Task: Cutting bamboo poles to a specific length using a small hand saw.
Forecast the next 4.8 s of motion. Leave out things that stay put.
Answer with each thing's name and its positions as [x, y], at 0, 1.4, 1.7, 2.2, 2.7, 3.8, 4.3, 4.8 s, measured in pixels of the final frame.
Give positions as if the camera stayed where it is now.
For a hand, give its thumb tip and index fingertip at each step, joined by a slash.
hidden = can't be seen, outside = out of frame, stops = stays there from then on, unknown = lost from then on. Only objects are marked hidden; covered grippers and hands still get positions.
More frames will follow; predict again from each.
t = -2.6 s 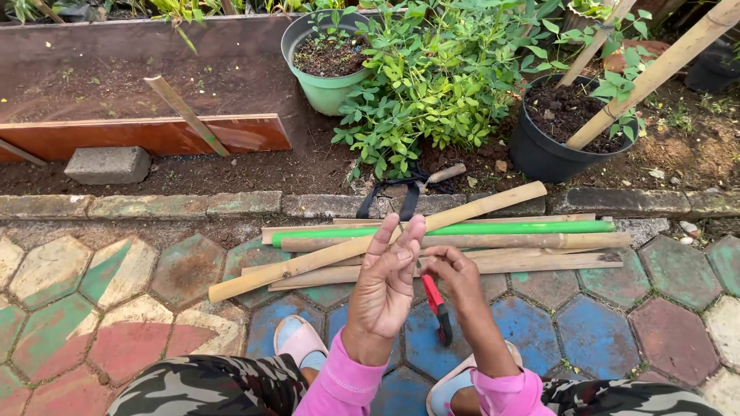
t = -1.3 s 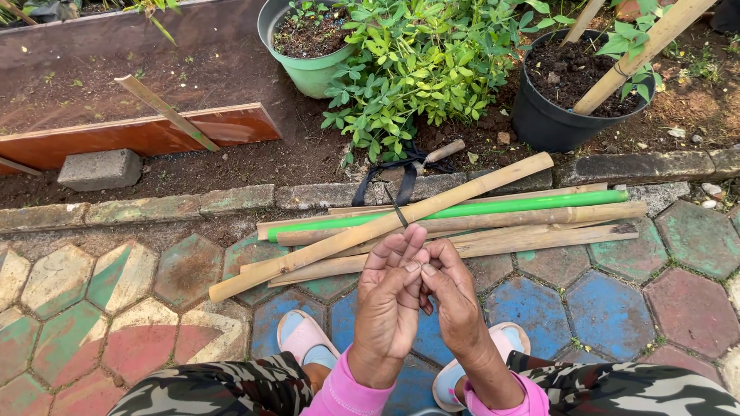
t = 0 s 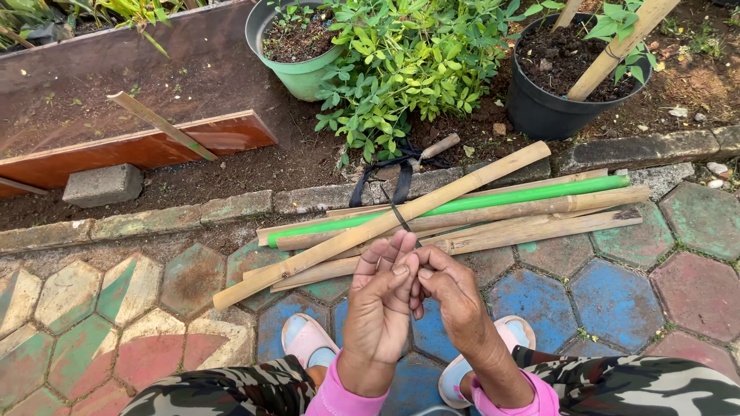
left hand: [400, 270]/[384, 243] [409, 275]/[395, 257] [411, 278]/[402, 260] [416, 280]/[417, 262] [417, 280]/[409, 259] [421, 284]/[409, 257] [414, 281]/[404, 255] [409, 277]/[407, 249]
right hand: [428, 273]/[405, 270] [420, 272]/[421, 271] [421, 274]/[423, 268] [428, 276]/[430, 268] [444, 276]/[444, 277] [440, 278]/[434, 284] [440, 276]/[433, 285] [433, 286]/[433, 285]

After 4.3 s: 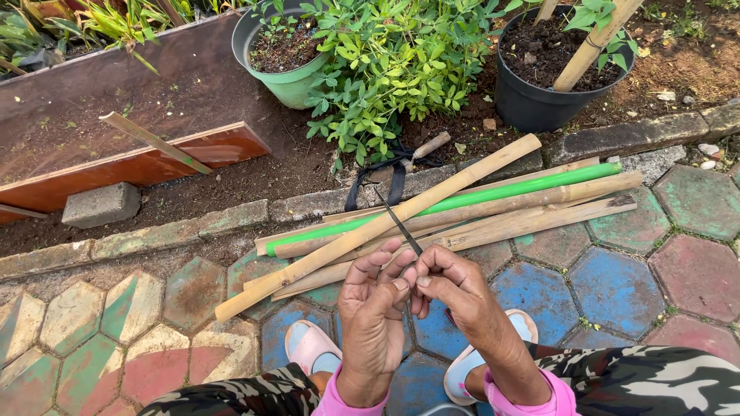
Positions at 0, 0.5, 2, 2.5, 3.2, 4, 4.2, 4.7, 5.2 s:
red-handled hand saw: [416, 247] [416, 247] [416, 247] [393, 217] [408, 213] [427, 215] [405, 217] [400, 205] [341, 222]
long yellowish split bamboo pole: [378, 225] [378, 225] [378, 225] [378, 225] [378, 225] [371, 233] [364, 236] [320, 248] [255, 255]
left hand: [398, 282]/[386, 257] [394, 279]/[390, 250] [398, 304]/[379, 245] [406, 270]/[393, 240] [287, 188]/[292, 174] [360, 257]/[353, 243] [359, 263]/[351, 246] [334, 281]/[314, 270] [274, 307]/[255, 306]
right hand: [423, 275]/[418, 285] [416, 287]/[417, 285] [423, 301]/[417, 291] [437, 242]/[441, 227] [439, 223]/[443, 212] [458, 241]/[458, 235] [429, 237]/[431, 229] [429, 231]/[428, 226] [380, 253]/[378, 240]

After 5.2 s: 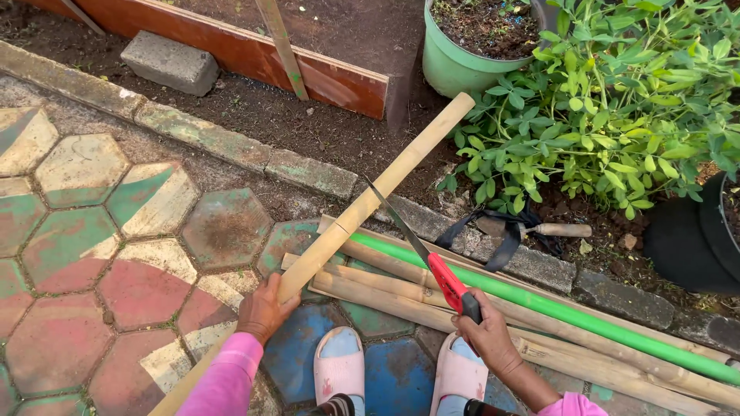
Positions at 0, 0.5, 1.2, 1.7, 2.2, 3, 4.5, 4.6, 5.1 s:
red-handled hand saw: [430, 259] [415, 235] [429, 237] [429, 223] [434, 231] [434, 249] [421, 222] [423, 222] [435, 245]
long yellowish split bamboo pole: [324, 248] [319, 232] [328, 215] [335, 207] [336, 201] [336, 210] [333, 209] [329, 210] [342, 234]
left hand: [299, 296]/[279, 283] [324, 249]/[308, 235] [337, 231]/[316, 219] [330, 224]/[313, 222] [332, 220]/[314, 218] [339, 223]/[318, 216] [337, 228]/[319, 221] [333, 232]/[322, 225] [339, 251]/[328, 241]
right hand: [456, 319]/[458, 300] [436, 284]/[443, 271] [449, 282]/[459, 269] [455, 267]/[466, 260] [457, 279]/[469, 278] [455, 288]/[466, 285] [443, 265]/[455, 261] [446, 270]/[458, 265] [459, 292]/[471, 288]

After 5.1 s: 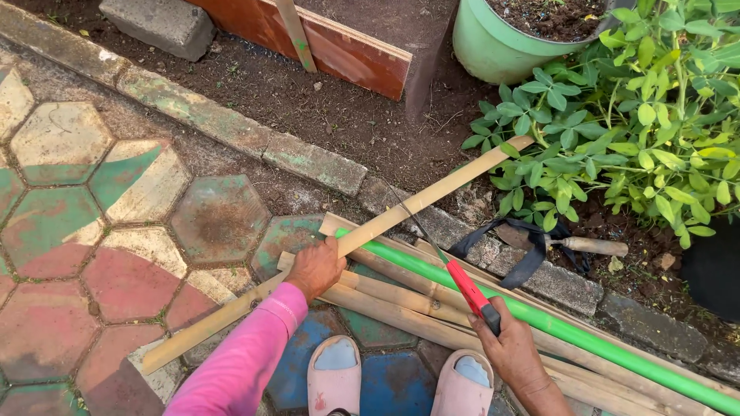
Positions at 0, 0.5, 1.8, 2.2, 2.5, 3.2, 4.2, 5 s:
red-handled hand saw: [447, 261] [449, 256] [460, 262] [459, 262] [444, 246] [453, 263] [428, 233] [428, 227]
long yellowish split bamboo pole: [345, 245] [345, 240] [341, 233] [341, 232] [341, 238] [345, 241] [351, 229] [348, 230]
left hand: [340, 256]/[328, 244] [332, 249]/[326, 246] stops
right hand: [471, 316]/[484, 311] [476, 315]/[488, 310] [486, 318]/[501, 309] [487, 318]/[502, 308] [472, 301]/[484, 291] [478, 313]/[488, 298] [452, 291]/[465, 285] [451, 286]/[462, 279]

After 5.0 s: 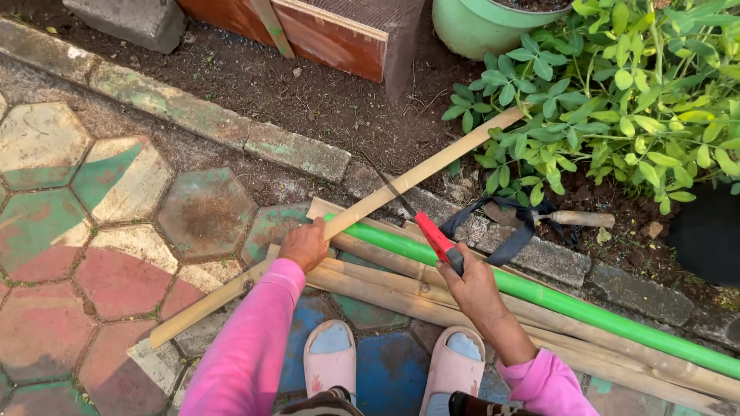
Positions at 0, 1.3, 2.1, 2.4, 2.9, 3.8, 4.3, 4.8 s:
red-handled hand saw: [417, 216] [437, 242] [442, 246] [432, 227] [445, 238] [412, 215] [416, 216] [434, 246]
long yellowish split bamboo pole: [340, 223] [340, 231] [340, 231] [340, 219] [341, 222] [341, 230] [339, 226] [341, 238]
right hand: [442, 273]/[453, 266] [460, 288]/[471, 279] [465, 293]/[476, 285] [459, 279]/[471, 267] [471, 286]/[479, 277] [441, 257]/[452, 248] [444, 266]/[453, 254] [458, 291]/[467, 280]

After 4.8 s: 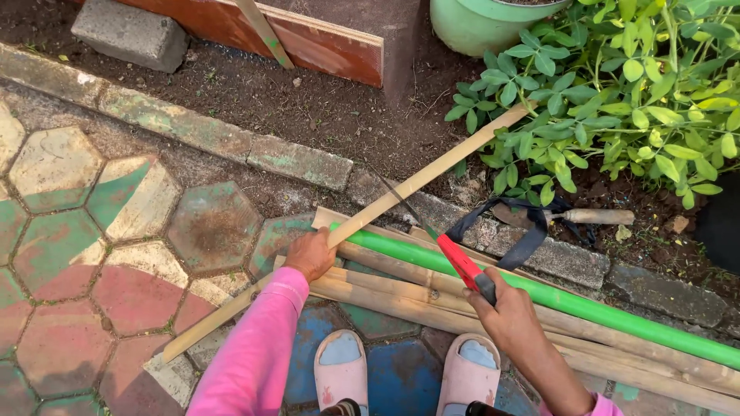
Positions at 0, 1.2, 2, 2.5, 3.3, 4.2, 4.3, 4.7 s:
red-handled hand saw: [439, 238] [435, 237] [431, 226] [419, 214] [413, 205] [422, 201] [433, 216] [441, 217]
long yellowish split bamboo pole: [347, 229] [351, 233] [355, 222] [354, 214] [348, 223] [353, 215] stops
right hand: [464, 285]/[474, 273] [458, 284]/[467, 273] [456, 278]/[467, 260] [447, 261]/[460, 246] [441, 247]/[454, 236] [449, 251]/[463, 234] [461, 261]/[474, 241] [471, 270]/[482, 250]

